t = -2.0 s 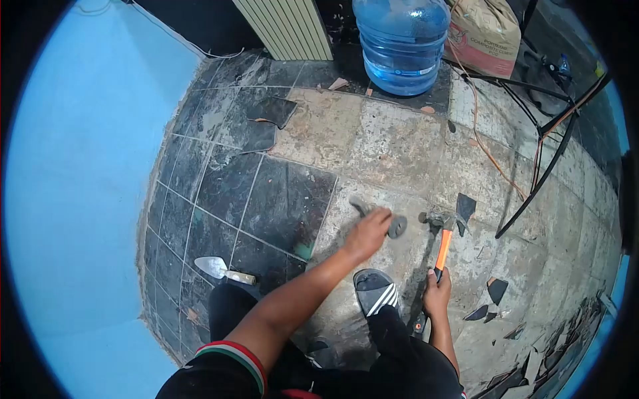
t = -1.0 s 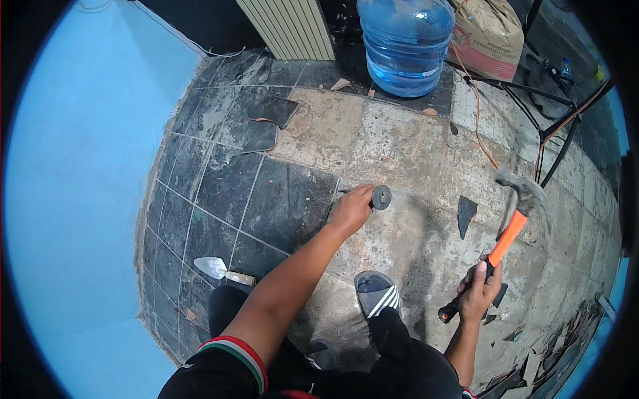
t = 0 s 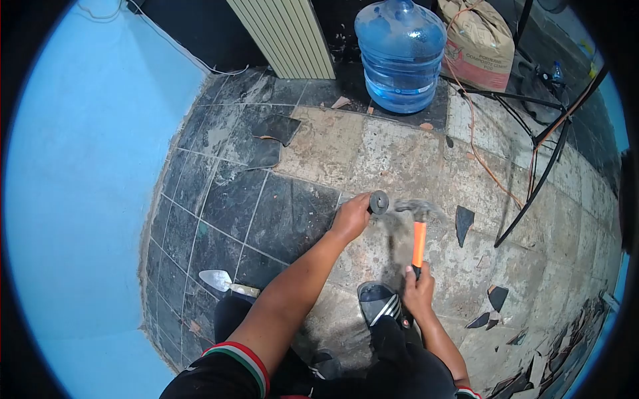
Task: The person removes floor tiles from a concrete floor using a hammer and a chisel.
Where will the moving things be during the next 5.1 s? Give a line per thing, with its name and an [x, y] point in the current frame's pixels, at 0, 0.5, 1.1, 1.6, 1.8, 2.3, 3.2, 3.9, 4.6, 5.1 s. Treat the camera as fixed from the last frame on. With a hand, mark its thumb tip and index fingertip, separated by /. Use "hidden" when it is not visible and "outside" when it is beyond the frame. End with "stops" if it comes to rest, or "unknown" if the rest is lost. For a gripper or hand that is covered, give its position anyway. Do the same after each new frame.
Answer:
claw hammer with orange and black handle: [417, 258] [419, 255] [439, 276] [491, 249] [430, 247] [477, 256] [427, 285] [426, 286] [430, 271] [451, 277]
metal chisel with round hand guard: [359, 204] [360, 207] [370, 205] [365, 196] [366, 196] [368, 197] [368, 306] [368, 220] stops
left hand: [365, 209]/[374, 195] [366, 214]/[374, 199] [374, 214]/[385, 199] [371, 203]/[378, 192] [372, 202]/[378, 192] [375, 202]/[381, 191] [370, 324]/[383, 316] [380, 230]/[385, 222] stops
right hand: [409, 268]/[414, 269] [410, 265]/[413, 267] [430, 285]/[432, 288] [474, 261]/[468, 262] [420, 253]/[422, 255] [462, 255]/[455, 260] [421, 291]/[423, 293] [421, 292]/[422, 294] [422, 274]/[419, 276] [439, 277]/[435, 280]

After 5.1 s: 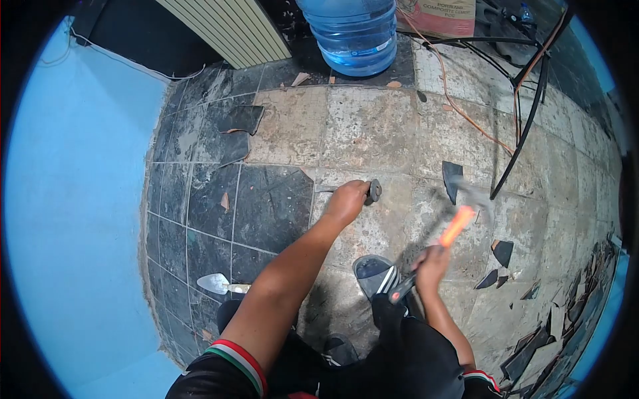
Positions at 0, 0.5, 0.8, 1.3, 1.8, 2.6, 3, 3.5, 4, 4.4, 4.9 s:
claw hammer with orange and black handle: [447, 239] [469, 233] [420, 239] [412, 243] [407, 239] [442, 231] [409, 234] [406, 230] [412, 235] [449, 225] [391, 239]
metal chisel with round hand guard: [351, 192] [351, 190] [351, 189] [352, 189] [352, 190] [350, 188] [350, 189] [350, 189] [348, 191] [344, 196] [304, 207]
left hand: [364, 197]/[369, 187] [365, 195]/[369, 184] [367, 193]/[369, 183] [366, 194]/[369, 183] [366, 195]/[368, 185] [366, 193]/[368, 183] [367, 193]/[367, 185] [367, 193]/[368, 183] [364, 194]/[366, 184] [357, 198]/[359, 189] [311, 207]/[314, 192]
right hand: [435, 241]/[431, 244] [461, 231]/[454, 238] [414, 242]/[411, 247] [406, 247]/[404, 252] [402, 242]/[401, 246] [437, 232]/[434, 238] [403, 237]/[401, 243] [400, 231]/[398, 238] [402, 239]/[402, 246] [435, 228]/[432, 234] [383, 249]/[385, 251]

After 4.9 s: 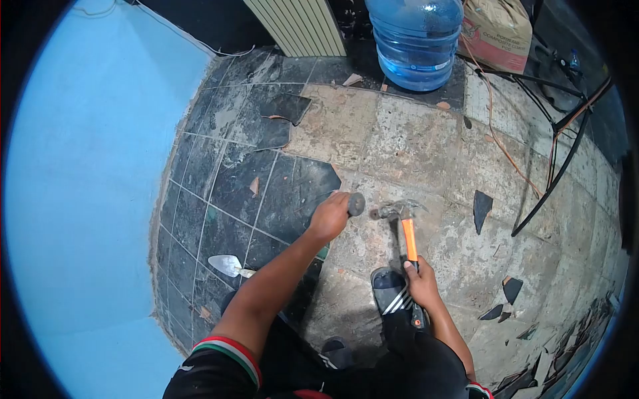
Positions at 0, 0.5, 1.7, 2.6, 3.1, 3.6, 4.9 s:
claw hammer with orange and black handle: [412, 255] [448, 253] [441, 245] [448, 231] stops
metal chisel with round hand guard: [338, 208] [309, 245] [262, 273] [256, 264] [303, 251] [329, 249] [332, 207]
large broken dark tile piece: [310, 192] [310, 192] [310, 192] [307, 198] [378, 223] [543, 358] hidden
left hand: [345, 209]/[351, 196] [318, 259]/[324, 245] [273, 272]/[270, 256] [270, 261]/[265, 253] [319, 250]/[317, 244] [337, 254]/[336, 249] [351, 210]/[346, 203]
right hand: [408, 264]/[408, 266] [439, 259]/[436, 264] [406, 226]/[415, 212] [321, 202]/[348, 184] [391, 226]/[397, 225] [533, 376]/[533, 371] [439, 257]/[439, 250]

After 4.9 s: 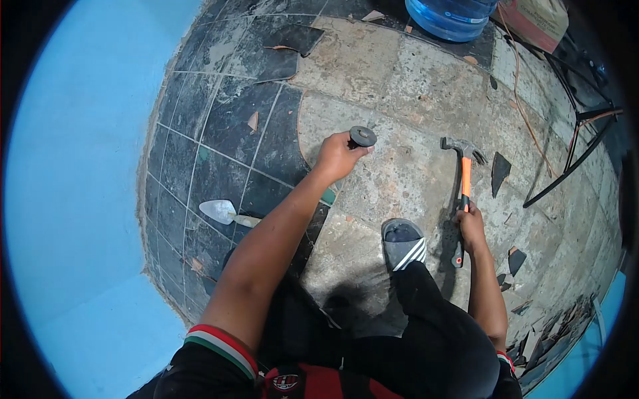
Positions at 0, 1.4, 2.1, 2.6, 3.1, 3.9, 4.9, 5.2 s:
claw hammer with orange and black handle: [466, 192] [458, 114] [472, 125] [500, 110] [456, 149] [450, 126] [456, 145] [477, 119]
metal chisel with round hand guard: [349, 146] [345, 143] [346, 144] [346, 145] [338, 141] [343, 142] [324, 126] [330, 131]
left hand: [372, 151]/[366, 143] [361, 147]/[353, 143] [360, 148]/[354, 143] [360, 149]/[352, 143] [352, 143]/[350, 135] [357, 145]/[351, 140] [340, 129]/[340, 121] [344, 135]/[344, 128]
right hand: [457, 215]/[457, 207] [459, 128]/[461, 143] [460, 141]/[462, 146] [486, 118]/[482, 131] [455, 163]/[457, 176] [452, 140]/[453, 150] [453, 157]/[453, 169] [468, 132]/[464, 146]

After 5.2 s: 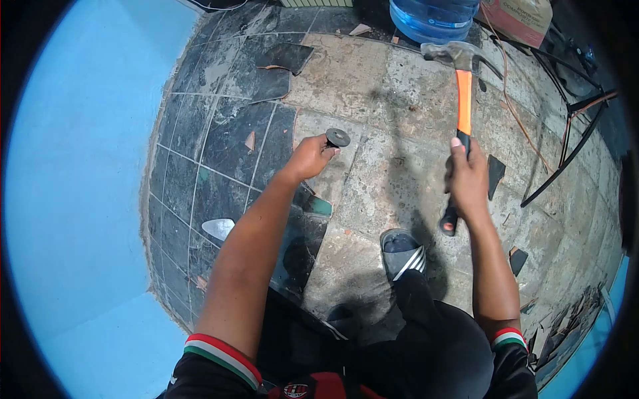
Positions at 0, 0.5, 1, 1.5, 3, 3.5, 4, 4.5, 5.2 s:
claw hammer with orange and black handle: [464, 126] [478, 111] [431, 156] [463, 131] [445, 142] [479, 132] [420, 167] [425, 166] [443, 145]
metal chisel with round hand guard: [323, 148] [326, 150] [323, 143] [320, 143] [323, 141] [326, 144] [329, 155] [331, 135] [316, 125]
left hand: [337, 151]/[336, 144] [338, 154]/[337, 145] [334, 146]/[333, 138] [332, 147]/[332, 138] [335, 146]/[338, 137] [337, 149]/[339, 138] [335, 158]/[335, 148] [342, 136]/[345, 129] [322, 129]/[325, 116]
right hand: [454, 139]/[452, 154] [464, 122]/[461, 139] [426, 170]/[429, 177] [447, 143]/[447, 153] [429, 156]/[430, 166] [455, 139]/[455, 153] [413, 183]/[416, 188] [417, 179]/[420, 186] [434, 155]/[433, 166]

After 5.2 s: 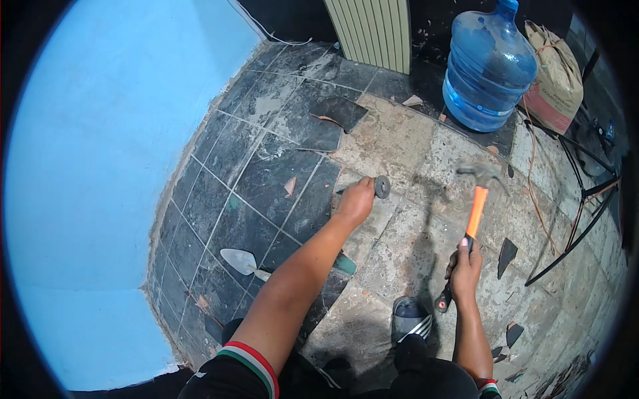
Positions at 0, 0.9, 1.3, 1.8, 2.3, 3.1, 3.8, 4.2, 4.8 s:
claw hammer with orange and black handle: [471, 231] [416, 244] [437, 257] [447, 248] [476, 251] [451, 254] [488, 237] [442, 248] [463, 250]
metal chisel with round hand guard: [361, 190] [358, 193] [359, 216] [359, 204] [359, 206] [363, 219] [360, 210] [367, 222] [364, 215]
left hand: [367, 196]/[371, 183] [365, 196]/[368, 188] [366, 221]/[371, 208] [367, 206]/[369, 198] [366, 208]/[367, 200] [371, 224]/[373, 213] [369, 213]/[369, 205] [374, 225]/[376, 216] [373, 214]/[372, 209]
right hand: [462, 240]/[459, 249] [409, 254]/[411, 260] [430, 266]/[430, 274] [429, 258]/[430, 258] [458, 250]/[453, 255] [442, 264]/[442, 272] [470, 246]/[465, 248] [431, 259]/[431, 266] [453, 260]/[454, 268]

